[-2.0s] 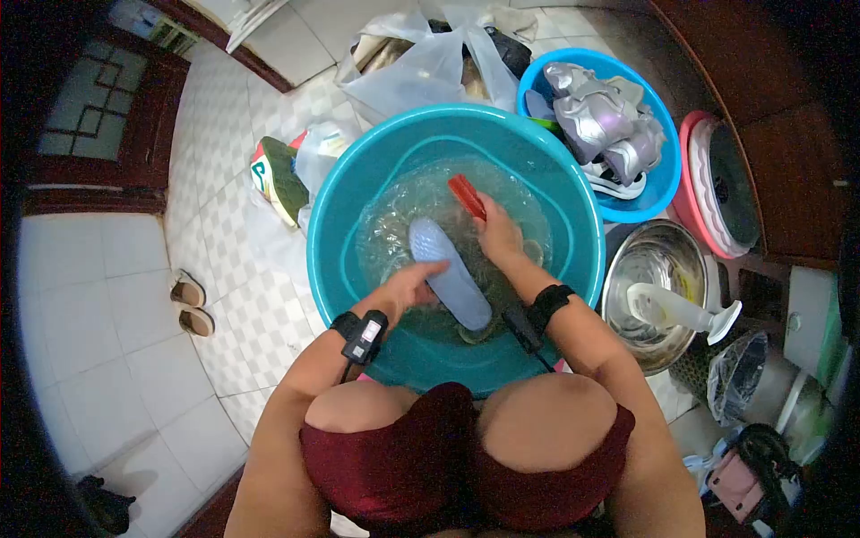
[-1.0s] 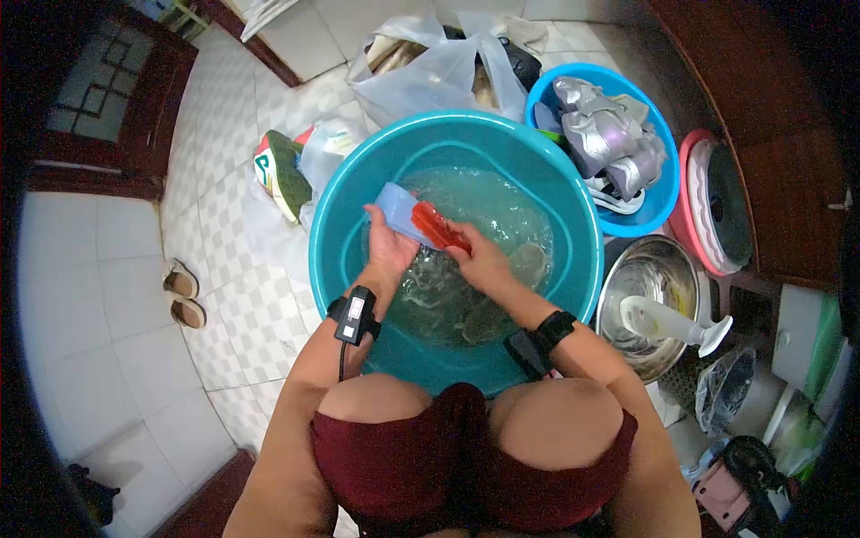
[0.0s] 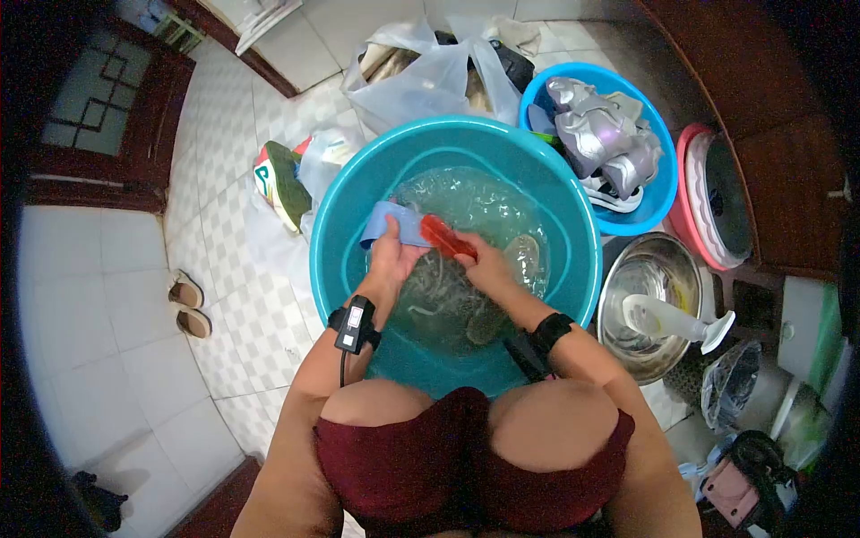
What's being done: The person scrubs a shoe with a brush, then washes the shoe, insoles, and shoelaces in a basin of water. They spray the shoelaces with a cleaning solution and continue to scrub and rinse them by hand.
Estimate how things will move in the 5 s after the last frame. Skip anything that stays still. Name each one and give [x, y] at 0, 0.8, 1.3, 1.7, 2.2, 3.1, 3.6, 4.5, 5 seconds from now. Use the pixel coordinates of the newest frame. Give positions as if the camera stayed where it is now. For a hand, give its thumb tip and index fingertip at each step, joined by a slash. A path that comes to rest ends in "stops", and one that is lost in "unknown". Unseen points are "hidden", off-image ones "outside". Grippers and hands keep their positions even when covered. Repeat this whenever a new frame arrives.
light blue insole: [398, 225] [390, 216] [425, 215] stops
red scrub brush: [449, 241] [511, 219] [503, 219] stops
olive green insole: [523, 262] [523, 262] [495, 256] [477, 251] [507, 216] [406, 213] [408, 191] [706, 299] [731, 398]
olive green insole: [486, 320] [486, 320] [486, 320] [486, 320] [486, 320] [456, 261] [449, 219] [755, 437] [743, 429]
left hand: [388, 214]/[404, 203] [363, 194]/[383, 195] [433, 299]/[439, 267] [433, 276]/[419, 255] [473, 219]/[496, 235] [383, 195]/[402, 194] [422, 195]/[431, 185] [586, 159]/[570, 149] [564, 200]/[548, 190]
right hand: [457, 254]/[458, 233] [492, 228]/[488, 199] [473, 258]/[468, 233] [494, 222]/[496, 221] [545, 185]/[519, 189] [498, 253]/[496, 251] [458, 227]/[464, 200] [683, 322]/[695, 296] [726, 402]/[732, 402]

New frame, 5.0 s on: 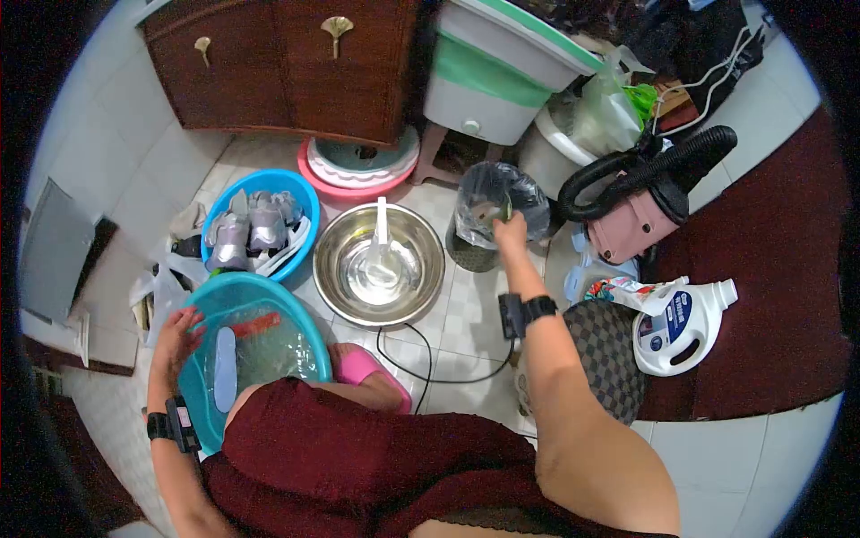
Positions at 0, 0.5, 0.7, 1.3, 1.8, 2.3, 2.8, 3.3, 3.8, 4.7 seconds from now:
bunch of grey-white shoelaces: [279, 363] [279, 363] [279, 363] [283, 393] [252, 359] [156, 326] [188, 350] [165, 323] [183, 313] [141, 326]
left hand: [189, 308]/[195, 308] [178, 351]/[184, 349] [199, 381]/[204, 381] [287, 412]/[272, 393] [232, 371]/[239, 369] [183, 338]/[200, 326] [175, 338]/[184, 334] [142, 295]/[158, 305] [144, 283]/[173, 292] [108, 321]/[119, 311]
right hand: [497, 219]/[507, 211] [278, 299]/[272, 299] [253, 334]/[250, 333] [298, 402]/[273, 384] [242, 359]/[239, 351] [149, 330]/[139, 321] [197, 347]/[184, 341] [200, 301]/[208, 320] [178, 271]/[174, 307] [136, 329]/[130, 308]

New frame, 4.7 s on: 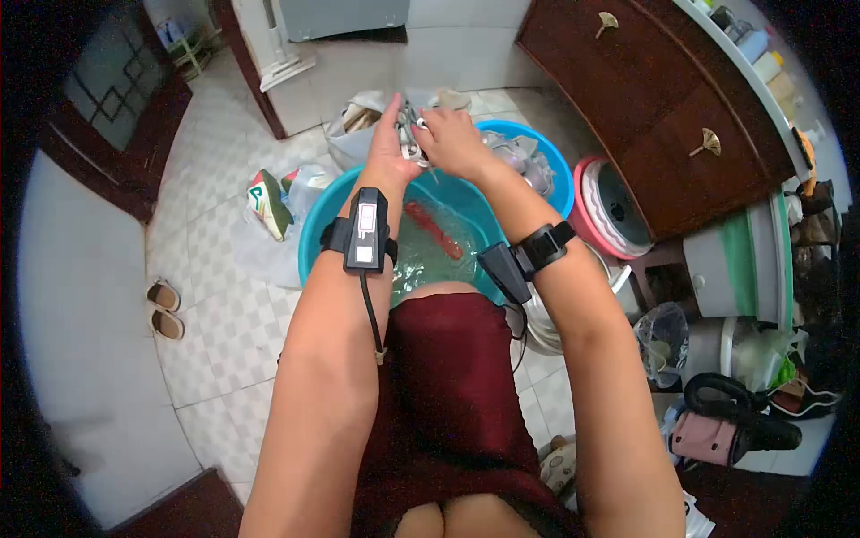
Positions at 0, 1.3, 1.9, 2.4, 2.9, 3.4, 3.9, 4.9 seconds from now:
bunch of grey-white shoelaces: [413, 136] [496, 179] [476, 153] [447, 135] [456, 139] [451, 133] [445, 137] [437, 128]
white spray bottle: [611, 285] [589, 293] [538, 231] [526, 238] [527, 228] [509, 235] [501, 216] [512, 223]
left hand: [400, 96]/[419, 104] [475, 137]/[484, 147] [447, 117]/[472, 125] [420, 107]/[445, 105] [437, 109]/[461, 111] [433, 107]/[458, 111] [435, 108]/[450, 110] [423, 112]/[450, 101]
right hand: [417, 134]/[425, 114] [604, 274]/[615, 272] [513, 173]/[510, 175] [485, 165]/[489, 171] [494, 147]/[499, 156] [466, 160]/[474, 172] [479, 147]/[484, 154] [486, 141]/[490, 146]

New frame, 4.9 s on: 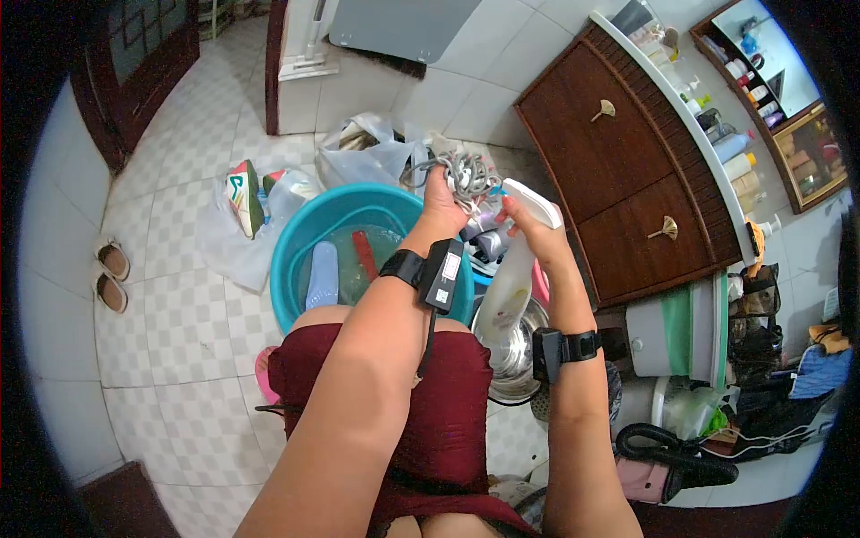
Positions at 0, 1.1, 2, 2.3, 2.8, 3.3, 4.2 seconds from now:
bunch of grey-white shoelaces: [465, 176] [470, 187] [461, 193] [462, 202] [472, 199] [481, 186] [461, 181]
white spray bottle: [512, 273] [516, 283] [546, 336] [530, 342] [567, 346] stops
left hand: [444, 155]/[469, 153] [454, 163]/[471, 164] [458, 169]/[473, 176] [457, 170]/[474, 179] [473, 182]/[480, 182] [471, 152]/[492, 162] [456, 166]/[471, 170]
right hand: [505, 200]/[501, 203] [503, 215]/[501, 217] [563, 311]/[568, 311] [543, 321]/[560, 323] [558, 281]/[556, 263] [444, 233]/[434, 223] [454, 182]/[465, 189]

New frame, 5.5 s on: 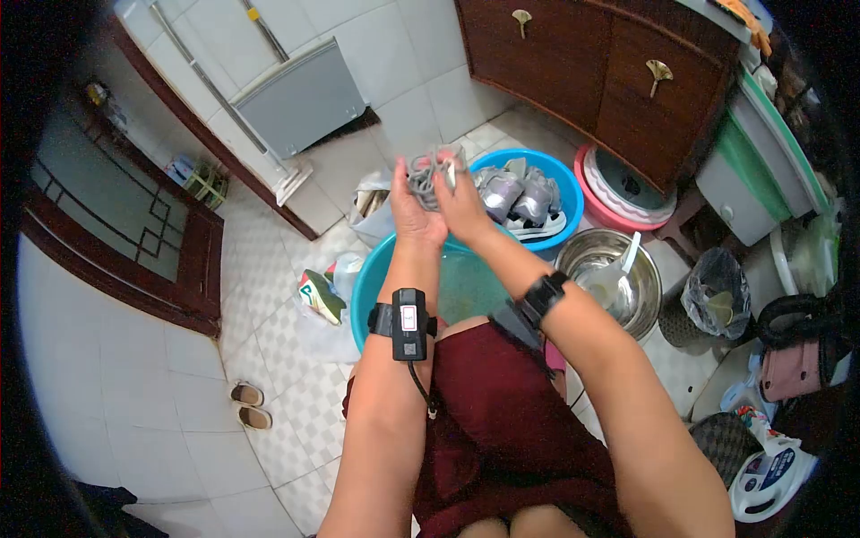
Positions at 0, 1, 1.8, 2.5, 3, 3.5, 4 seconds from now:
bunch of grey-white shoelaces: [430, 179] [400, 196] [410, 198] [427, 195] [408, 180] [402, 181] [409, 171]
left hand: [399, 162]/[427, 154] [357, 181]/[387, 175] [392, 180]/[406, 177] [412, 174]/[425, 172] [376, 176]/[394, 156] [399, 162]/[412, 153] [375, 163]/[405, 151]
right hand: [431, 178]/[437, 160] [401, 199]/[392, 190] [405, 191]/[400, 185] [420, 157]/[423, 167] [418, 135]/[408, 146] [396, 158]/[399, 137] [405, 154]/[401, 138]

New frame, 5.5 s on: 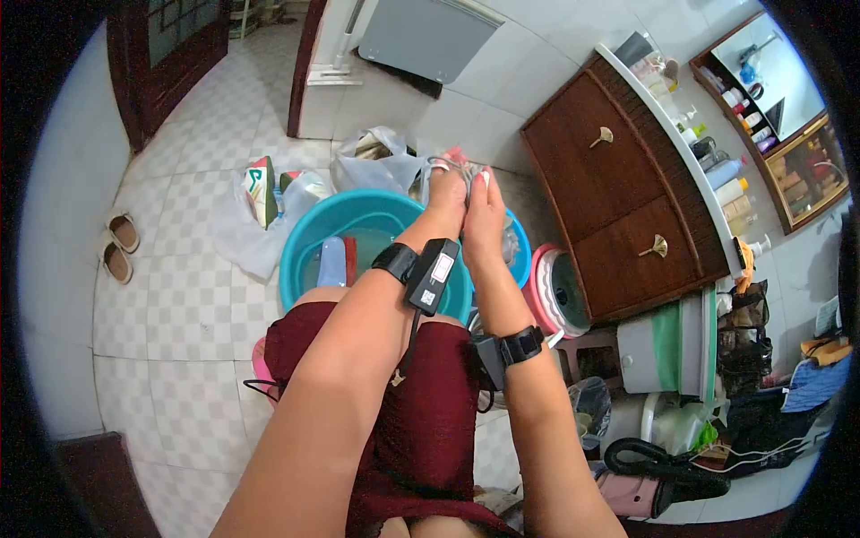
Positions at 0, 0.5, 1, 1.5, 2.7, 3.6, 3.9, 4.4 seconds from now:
bunch of grey-white shoelaces: [464, 175] [473, 175] [461, 175] [471, 171] [499, 188] [486, 192] [476, 171] [510, 182]
left hand: [450, 150]/[461, 151] [456, 146]/[468, 166] [463, 158]/[482, 172] [461, 158]/[483, 172] [453, 142]/[483, 165] [471, 155]/[493, 166] [454, 148]/[476, 155] [518, 157]/[530, 168]
right hand: [479, 176]/[482, 166] [469, 194]/[480, 166] [465, 171]/[466, 151] [474, 156]/[467, 160] [546, 165]/[523, 165] [482, 160]/[483, 142] [482, 171]/[478, 173] [545, 160]/[524, 162]

